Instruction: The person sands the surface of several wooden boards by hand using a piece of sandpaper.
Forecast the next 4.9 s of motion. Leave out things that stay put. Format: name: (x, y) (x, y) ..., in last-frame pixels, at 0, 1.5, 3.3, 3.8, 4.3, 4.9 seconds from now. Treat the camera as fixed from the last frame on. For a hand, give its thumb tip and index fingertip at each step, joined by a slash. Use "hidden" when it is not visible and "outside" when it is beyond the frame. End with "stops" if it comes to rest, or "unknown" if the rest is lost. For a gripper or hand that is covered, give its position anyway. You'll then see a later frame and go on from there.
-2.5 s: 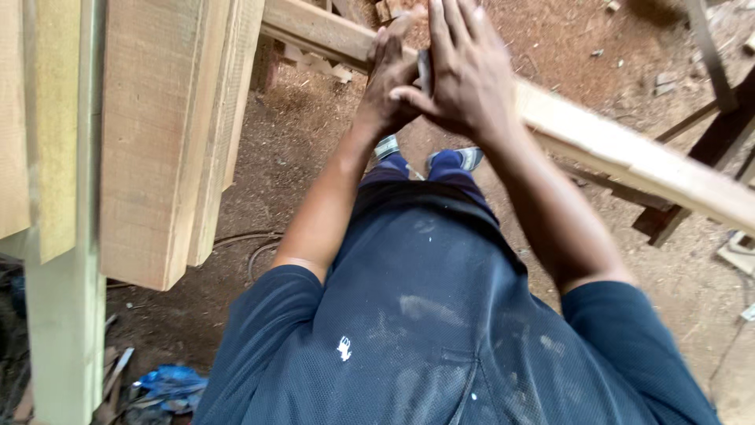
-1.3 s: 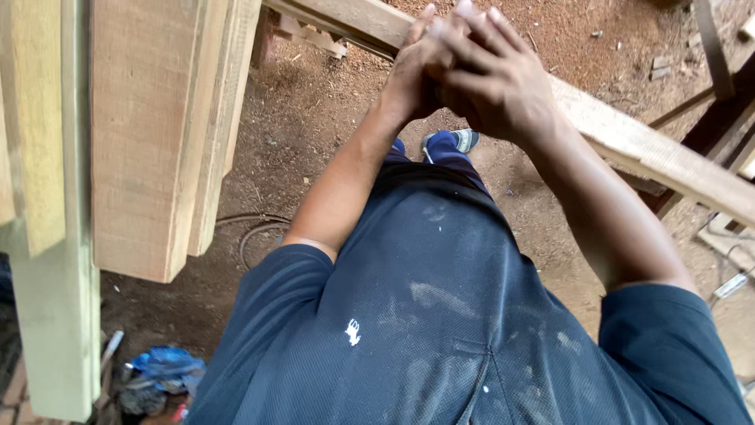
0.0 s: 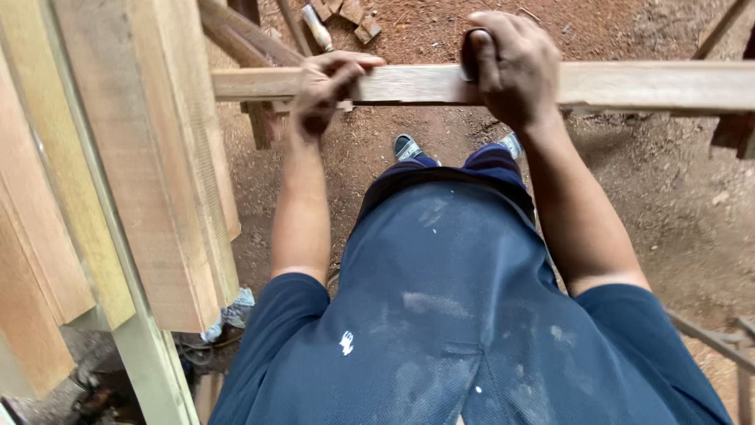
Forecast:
piece of sandpaper: (472, 54) hidden hidden (641, 182) (364, 64) (509, 71)
wide pinkish wooden board: hidden (518, 166) (522, 124) (545, 118) (504, 93) (558, 79)
left hand: (351, 58)/(366, 61) (462, 157)/(465, 127) (383, 150)/(360, 41) (398, 133)/(382, 50) (398, 127)/(374, 45) (399, 132)/(380, 47)
right hand: (486, 27)/(478, 19) (650, 190)/(612, 161) (593, 130)/(621, 86) (389, 144)/(420, 69) (381, 101)/(438, 16) (454, 79)/(503, 31)

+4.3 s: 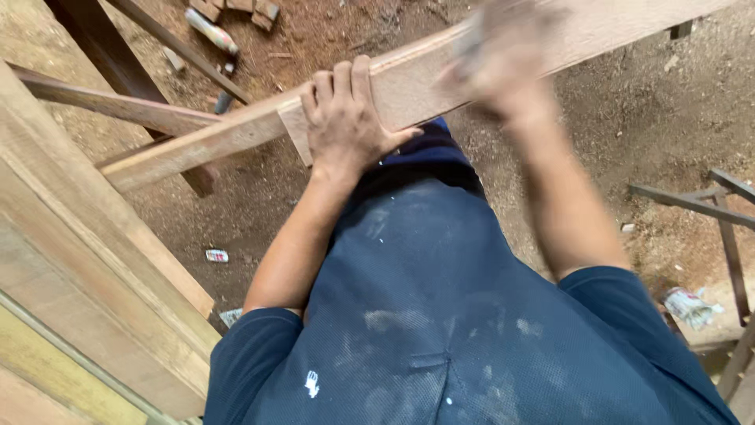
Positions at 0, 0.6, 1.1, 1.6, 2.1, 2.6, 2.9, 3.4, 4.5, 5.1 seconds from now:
piece of sandpaper: (352, 90) (491, 31) (588, 16) (529, 34) (536, 56) (466, 72) (495, 61) (623, 44) (704, 36) outside
wide pinkish wooden board: (495, 59) (547, 26) (559, 37) (569, 41) (557, 39) (559, 46) (595, 43) (659, 54) (651, 49) (631, 52)
left hand: (402, 128)/(353, 65) (404, 133)/(359, 64) (402, 141)/(360, 70) (397, 145)/(358, 81) (402, 144)/(355, 88) (390, 139)/(350, 83) (389, 147)/(348, 89) (410, 162)/(352, 66) (499, 133)/(478, 35) (548, 115)/(539, 29)
right hand: (379, 116)/(405, 15) (438, 60)/outside outside (466, 39)/outside (469, 64)/(501, 5) (414, 100)/(434, 27) (423, 85)/(454, 14) (539, 50)/outside (609, 49)/outside outside

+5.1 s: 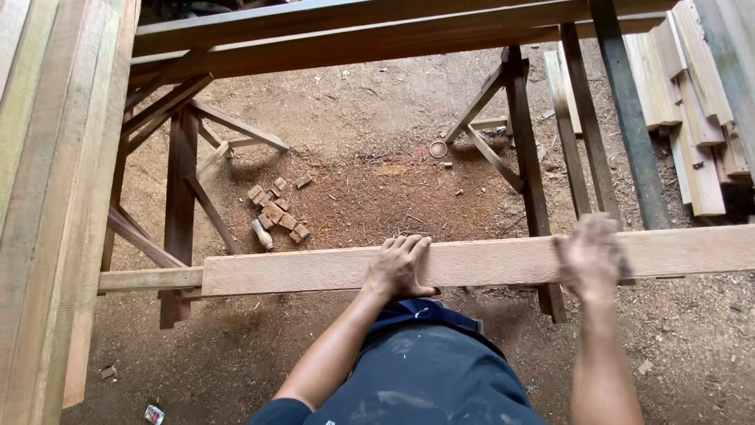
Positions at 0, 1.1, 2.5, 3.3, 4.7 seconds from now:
piece of sandpaper: (596, 255) (604, 262) (455, 261) (572, 273) (474, 257)
wide pinkish wooden board: (484, 262) (478, 259) (392, 266) (401, 260) (353, 266)
left hand: (434, 296)/(424, 237) (433, 294)/(423, 235) (394, 295)/(385, 240) (402, 292)/(388, 230) (444, 285)/(435, 229)
right hand: (527, 238)/(564, 213) (534, 240)/(575, 222) (423, 285)/(444, 238) (493, 261)/(528, 225) (437, 288)/(453, 240)

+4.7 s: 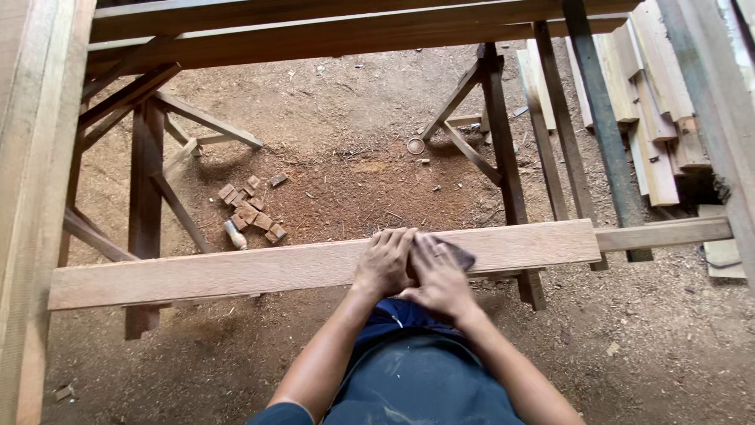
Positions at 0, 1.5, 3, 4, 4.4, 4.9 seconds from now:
piece of sandpaper: (451, 254) (525, 248) (557, 260) (549, 261) (493, 222) (511, 232)
wide pinkish wooden board: (330, 264) (312, 264) (389, 269) (419, 251) (419, 226) (430, 240)
left hand: (421, 282)/(412, 227) (468, 273)/(455, 211) (359, 302)/(337, 244) (349, 287)/(304, 231) (328, 257)/(291, 223) (345, 279)/(318, 219)
right hand: (415, 285)/(429, 237) (469, 256)/(498, 222) (495, 258)/(522, 229) (501, 262)/(523, 240) (443, 253)/(487, 217) (459, 257)/(499, 229)

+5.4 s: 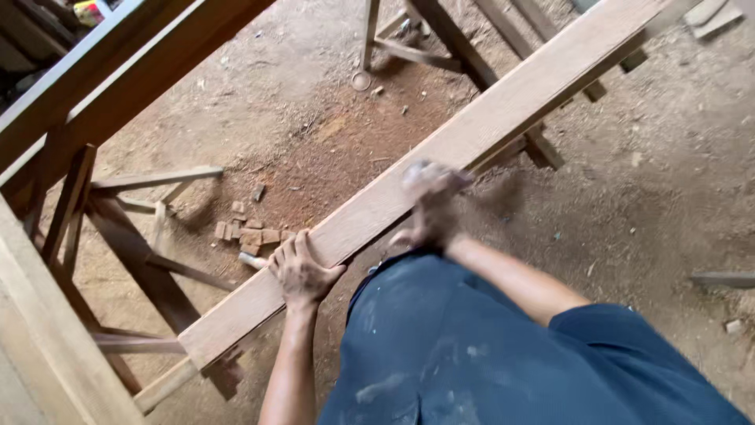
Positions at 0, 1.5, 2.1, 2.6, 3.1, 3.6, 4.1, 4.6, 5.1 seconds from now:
piece of sandpaper: (434, 178) (457, 129) (431, 128) (428, 115) (412, 172) (333, 217) (347, 203) (504, 138) (464, 160)
wide pinkish wooden board: (431, 168) (415, 146) (410, 151) (391, 158) (425, 157) (399, 160) (386, 161) (405, 191) (373, 217)
left hand: (346, 265)/(304, 229) (353, 244)/(302, 214) (334, 245)/(292, 217) (344, 245)/(297, 217) (322, 278)/(265, 241) (315, 266)/(266, 238) (312, 271)/(259, 239) (317, 312)/(260, 272) (359, 297)/(297, 252)
right hand: (399, 242)/(409, 182) (400, 184)/(422, 120) (389, 141)/(390, 116) (392, 126)/(409, 98) (373, 184)/(380, 152) (313, 243)/(308, 197) (339, 245)/(331, 192) (469, 162)/(477, 135) (442, 177)/(442, 155)

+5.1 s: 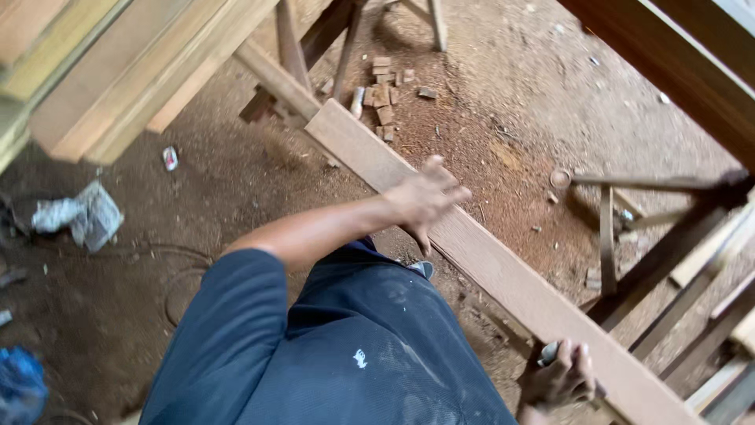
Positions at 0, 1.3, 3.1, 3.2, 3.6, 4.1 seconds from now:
piece of sandpaper: (564, 364) (458, 243) hidden hidden outside outside
wide pinkish wooden board: (501, 272) (154, 23) hidden hidden hidden hidden
left hand: (422, 261)/(466, 194) (239, 31)/outside (342, 167)/(365, 122) (352, 158)/(361, 112) (426, 294)/(457, 264) outside/(518, 416)
right hand: (538, 338)/(567, 341) (445, 237)/(468, 239) unknown

